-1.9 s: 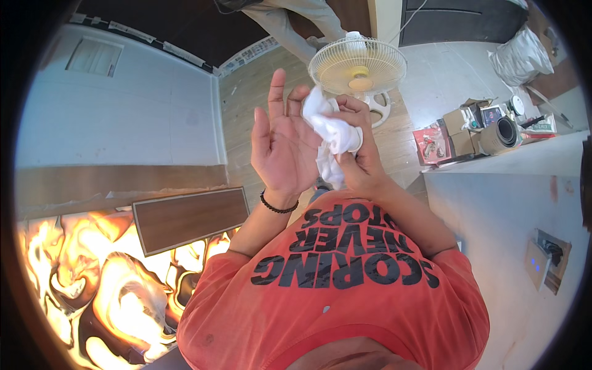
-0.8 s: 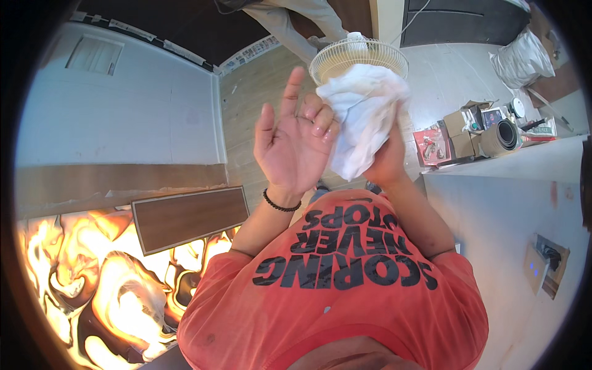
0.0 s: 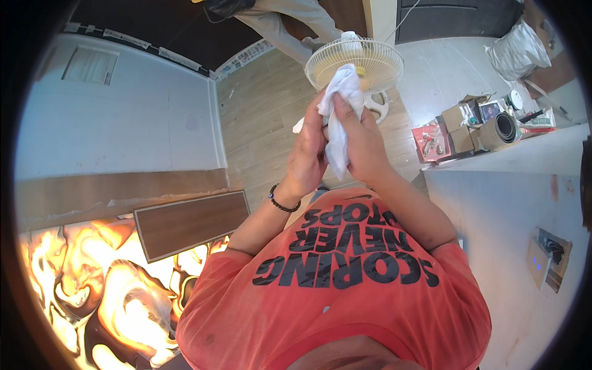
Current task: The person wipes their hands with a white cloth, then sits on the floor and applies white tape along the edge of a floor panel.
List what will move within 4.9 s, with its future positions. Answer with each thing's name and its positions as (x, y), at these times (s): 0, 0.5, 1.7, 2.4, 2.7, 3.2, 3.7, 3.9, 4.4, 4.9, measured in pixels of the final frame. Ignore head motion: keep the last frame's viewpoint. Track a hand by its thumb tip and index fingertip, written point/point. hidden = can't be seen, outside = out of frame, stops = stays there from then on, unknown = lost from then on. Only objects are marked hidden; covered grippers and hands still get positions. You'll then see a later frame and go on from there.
white cloth: (339, 106) (335, 101) (364, 102) (391, 128) (344, 159) (337, 168) (336, 170) (334, 168) (334, 165) (331, 156)
left hand: (289, 120)/(333, 87) (368, 155)/(359, 129) (356, 168)/(354, 147) (344, 164)/(355, 130) (303, 149)/(261, 93) (301, 168)/(260, 117) (293, 176)/(261, 136) (293, 175)/(269, 145) (291, 170)/(282, 159) (288, 169)/(282, 164)
right hand: (340, 98)/(320, 97) (350, 87)/(329, 92) (367, 92)/(357, 88) (401, 99)/(383, 85) (339, 140)/(341, 120) (322, 151)/(323, 137) (318, 156)/(314, 143) (316, 157)/(311, 144) (311, 158)/(310, 141) (308, 161)/(310, 136)

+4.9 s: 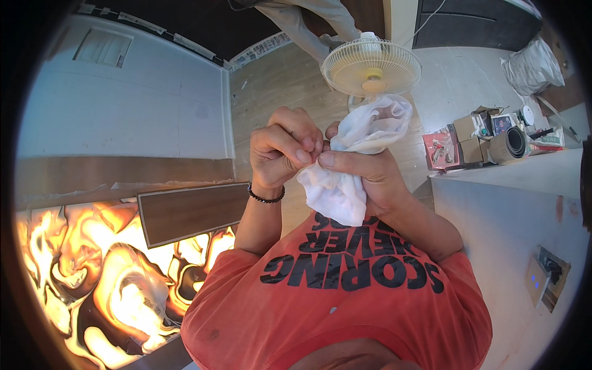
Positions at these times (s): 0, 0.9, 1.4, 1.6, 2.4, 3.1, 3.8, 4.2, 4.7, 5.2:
white cloth: (352, 157) (359, 151) (365, 150) (368, 148) (363, 161) (351, 168) (345, 168) (348, 153) (358, 155) (363, 164)
left hand: (307, 167)/(301, 161) (312, 166)/(312, 168) (311, 154)/(318, 155) (317, 138)/(311, 128) (323, 132)/(322, 124) (286, 140)/(278, 122) (310, 158)/(286, 138) (310, 156)/(293, 144) (313, 147)/(305, 144) (322, 143)/(322, 132)
right hand: (328, 160)/(331, 135) (326, 159)/(329, 145) (327, 157)/(338, 143) (330, 153)/(340, 144) (343, 161)/(349, 141) (340, 154)/(341, 134) (332, 155)/(322, 134) (328, 157)/(326, 136) (324, 157)/(337, 142) (336, 163)/(346, 142)

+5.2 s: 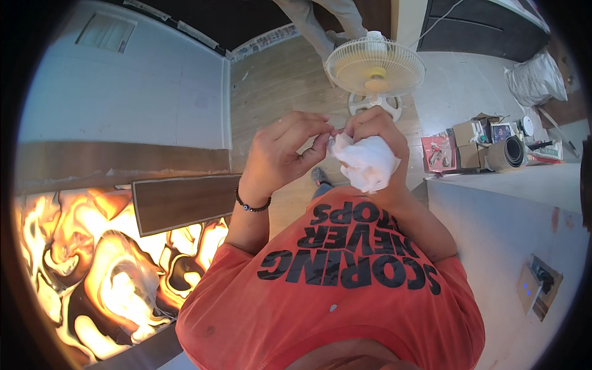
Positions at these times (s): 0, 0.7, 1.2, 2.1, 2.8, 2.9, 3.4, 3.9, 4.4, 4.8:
white cloth: (366, 162) (384, 138) (390, 129) (380, 152) (375, 153) (365, 158) (390, 141) (379, 131) (363, 143) (297, 104)
left hand: (326, 138)/(326, 127) (326, 122)/(333, 116) (342, 142)/(347, 137) (336, 148)/(339, 147) (339, 156)/(340, 144) (337, 158)/(338, 144) (322, 127)/(326, 130) (350, 138)/(348, 127) (346, 136)/(346, 122) (312, 109)/(299, 93)
right hand: (339, 159)/(351, 139) (355, 141)/(368, 120) (362, 141)/(368, 119) (353, 160)/(360, 143) (355, 159)/(362, 141) (353, 162)/(357, 144) (368, 141)/(376, 118) (365, 144)/(372, 106) (363, 140)/(368, 113) (376, 126)/(386, 99)

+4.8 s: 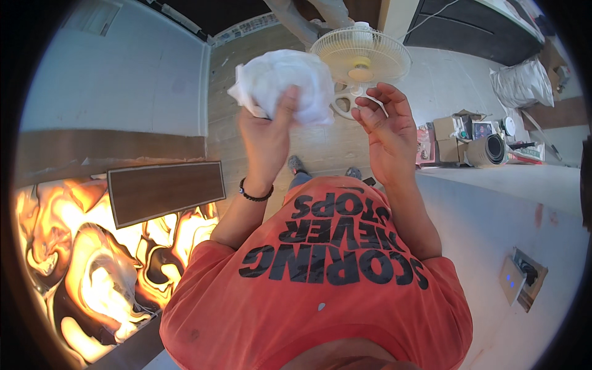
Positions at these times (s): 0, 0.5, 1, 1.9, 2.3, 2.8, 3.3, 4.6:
white cloth: (282, 85) (352, 123) (368, 91) (384, 107) (334, 135) (337, 134) (360, 127) (347, 125)
left hand: (298, 91)/(285, 74) (335, 130)/(336, 108) (386, 176)/(393, 121) (347, 145)/(342, 89) (336, 131)/(337, 83) (322, 143)/(344, 88) (328, 142)/(349, 92) (329, 126)/(305, 84)
right hand: (364, 111)/(375, 85) (400, 91)/(401, 70) (434, 100)/(393, 73) (413, 110)/(387, 86) (333, 137)/(333, 108) (357, 132)/(334, 105) (363, 133)/(340, 102) (344, 120)/(344, 103)

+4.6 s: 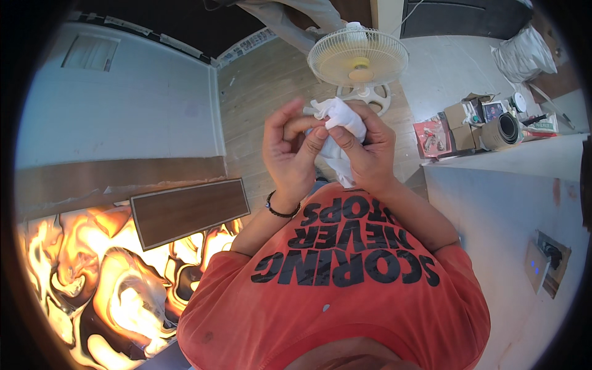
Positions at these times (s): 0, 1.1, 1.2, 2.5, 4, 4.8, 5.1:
white cloth: (339, 129) (335, 128) (336, 129) (331, 132) (335, 148) (334, 140) (339, 138)
left hand: (322, 133)/(293, 97) (308, 118)/(313, 84) (314, 119)/(318, 86) (311, 137)/(318, 112) (308, 140)/(315, 124) (299, 132)/(303, 116) (300, 134)/(307, 118)
right hand: (334, 125)/(333, 108) (327, 128)/(314, 100) (328, 132)/(315, 106) (325, 145)/(320, 129) (337, 154)/(326, 139) (331, 146)/(314, 131) (336, 144)/(318, 129)

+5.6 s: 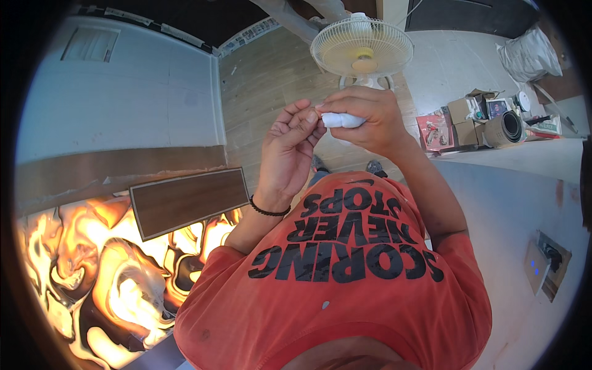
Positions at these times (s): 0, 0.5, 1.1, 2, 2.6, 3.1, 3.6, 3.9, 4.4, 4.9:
white cloth: (341, 120) (347, 118) (364, 125) (364, 75) (324, 86) (235, 55) (212, 92) (213, 95) (216, 81) (234, 87)
left hand: (305, 118)/(306, 100) (296, 113)/(299, 86) (283, 115)/(280, 80) (378, 144)/(380, 96) (324, 132)/(324, 105) (250, 113)/(254, 67) (218, 91)/(236, 111) (233, 119)/(233, 103) (241, 139)/(240, 109) (249, 128)/(251, 108)
right hand: (330, 127)/(324, 110) (335, 109)/(332, 98) (381, 73)/(364, 79) (378, 66)/(371, 61) (318, 52)/(305, 61) (248, 27)/(227, 32) (196, 68)/(200, 96) (195, 78)/(203, 96) (220, 61)/(203, 79) (223, 77)/(233, 74)

